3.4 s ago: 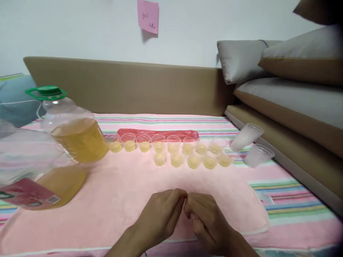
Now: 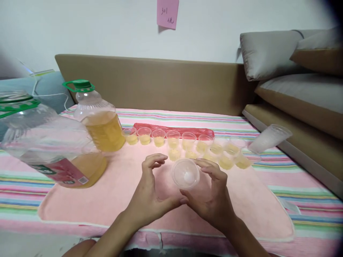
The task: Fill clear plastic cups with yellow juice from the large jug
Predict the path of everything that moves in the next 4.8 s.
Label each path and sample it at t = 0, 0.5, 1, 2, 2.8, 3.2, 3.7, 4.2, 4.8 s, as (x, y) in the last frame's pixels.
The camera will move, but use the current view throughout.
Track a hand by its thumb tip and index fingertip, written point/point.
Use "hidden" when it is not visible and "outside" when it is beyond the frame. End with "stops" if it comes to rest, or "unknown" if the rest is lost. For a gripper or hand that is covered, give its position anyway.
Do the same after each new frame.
short stack of clear plastic cups: (185, 175) (181, 179) (176, 184) (175, 186) (174, 184) (173, 183) (175, 183) (184, 179) (195, 177)
clear plastic cup: hidden hidden hidden hidden hidden hidden hidden (165, 177) (158, 174)
left hand: (186, 199)/(164, 159) (185, 197)/(167, 160) (180, 204)/(174, 165) (169, 200)/(174, 170) (170, 200)/(170, 165) (171, 199)/(170, 164) (171, 196)/(169, 163) (163, 187)/(157, 157) (156, 183)/(151, 154)
right hand: (186, 187)/(202, 170) (181, 192)/(194, 174) (179, 197)/(187, 178) (182, 195)/(184, 182) (181, 193)/(183, 180) (180, 193)/(183, 180) (182, 192)/(184, 178) (184, 187)/(188, 174) (196, 186)/(205, 175)

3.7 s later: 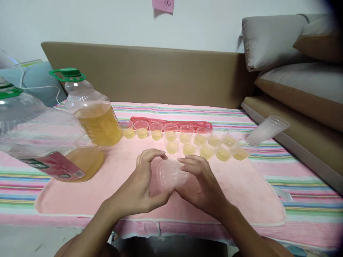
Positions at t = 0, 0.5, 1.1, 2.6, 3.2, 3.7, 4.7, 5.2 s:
short stack of clear plastic cups: (171, 174) (181, 170) (191, 168) (292, 148) (277, 151) stops
clear plastic cup: hidden (161, 169) (154, 166) (175, 172) (176, 171) (180, 172) (175, 173) (179, 171)
left hand: (168, 188)/(166, 156) (160, 179)/(153, 149) (153, 176)/(147, 147) (178, 182)/(176, 152) (180, 181)/(177, 153) (173, 158)/(172, 148) (135, 143)/(133, 140) (136, 143)/(133, 141)
right hand: (178, 183)/(181, 170) (181, 179)/(185, 166) (192, 177)/(202, 166) (277, 148)/(320, 154) (264, 150)/(301, 154) (264, 149)/(300, 153) (173, 182)/(187, 163) (178, 176)/(191, 161)

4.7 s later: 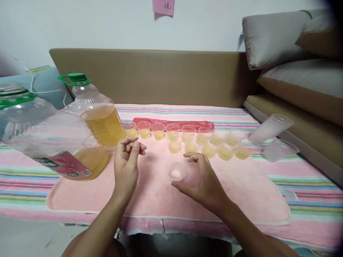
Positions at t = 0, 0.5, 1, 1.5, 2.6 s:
left hand: (139, 142)/(137, 140) (139, 142)/(137, 140) (141, 143)/(139, 141) (142, 142)/(141, 142) (35, 134)/outside
right hand: (175, 180)/(189, 162) (181, 175)/(193, 160) (182, 175)/(194, 159) (183, 176)/(197, 157) outside/(155, 242)

